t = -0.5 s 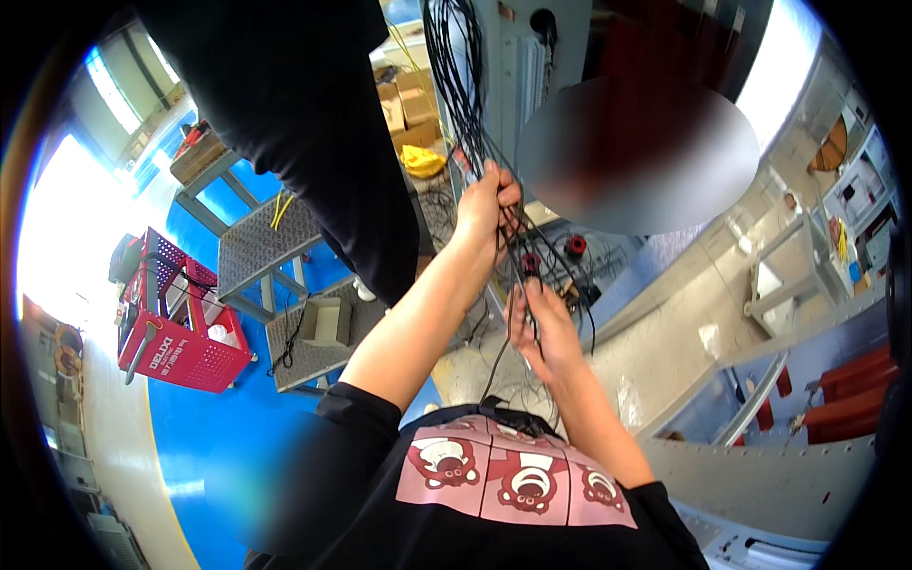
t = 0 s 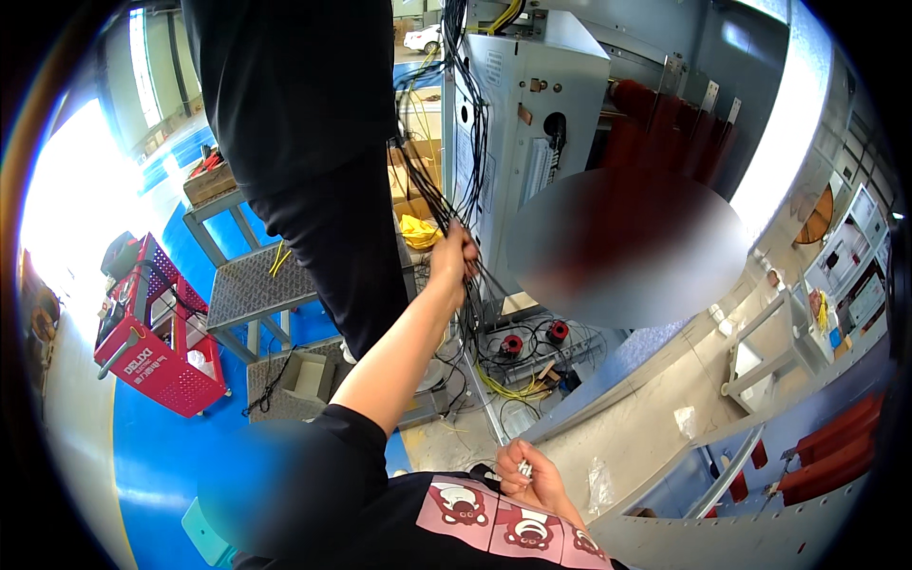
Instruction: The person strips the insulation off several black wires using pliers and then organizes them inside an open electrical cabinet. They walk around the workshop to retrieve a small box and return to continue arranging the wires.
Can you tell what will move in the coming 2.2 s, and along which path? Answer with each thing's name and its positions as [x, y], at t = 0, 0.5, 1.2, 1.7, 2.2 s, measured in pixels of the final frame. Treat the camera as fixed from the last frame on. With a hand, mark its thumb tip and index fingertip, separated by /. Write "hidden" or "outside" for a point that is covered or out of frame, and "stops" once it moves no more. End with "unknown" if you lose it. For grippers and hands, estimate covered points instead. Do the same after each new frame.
bundle of black wires: [453, 192] [472, 241] hidden hidden hidden
handful of small white wire sleeves: [524, 469] [461, 411] [333, 386] [315, 386] hidden
left hand: [456, 221]/[468, 243] [457, 327]/[454, 303] [337, 476]/[340, 474] [331, 486]/[334, 485] [349, 451]/[354, 451]
right hand: [523, 445]/[519, 460] [466, 386]/[450, 385] [326, 375]/[321, 379] [326, 368]/[333, 375] [395, 453]/[390, 456]

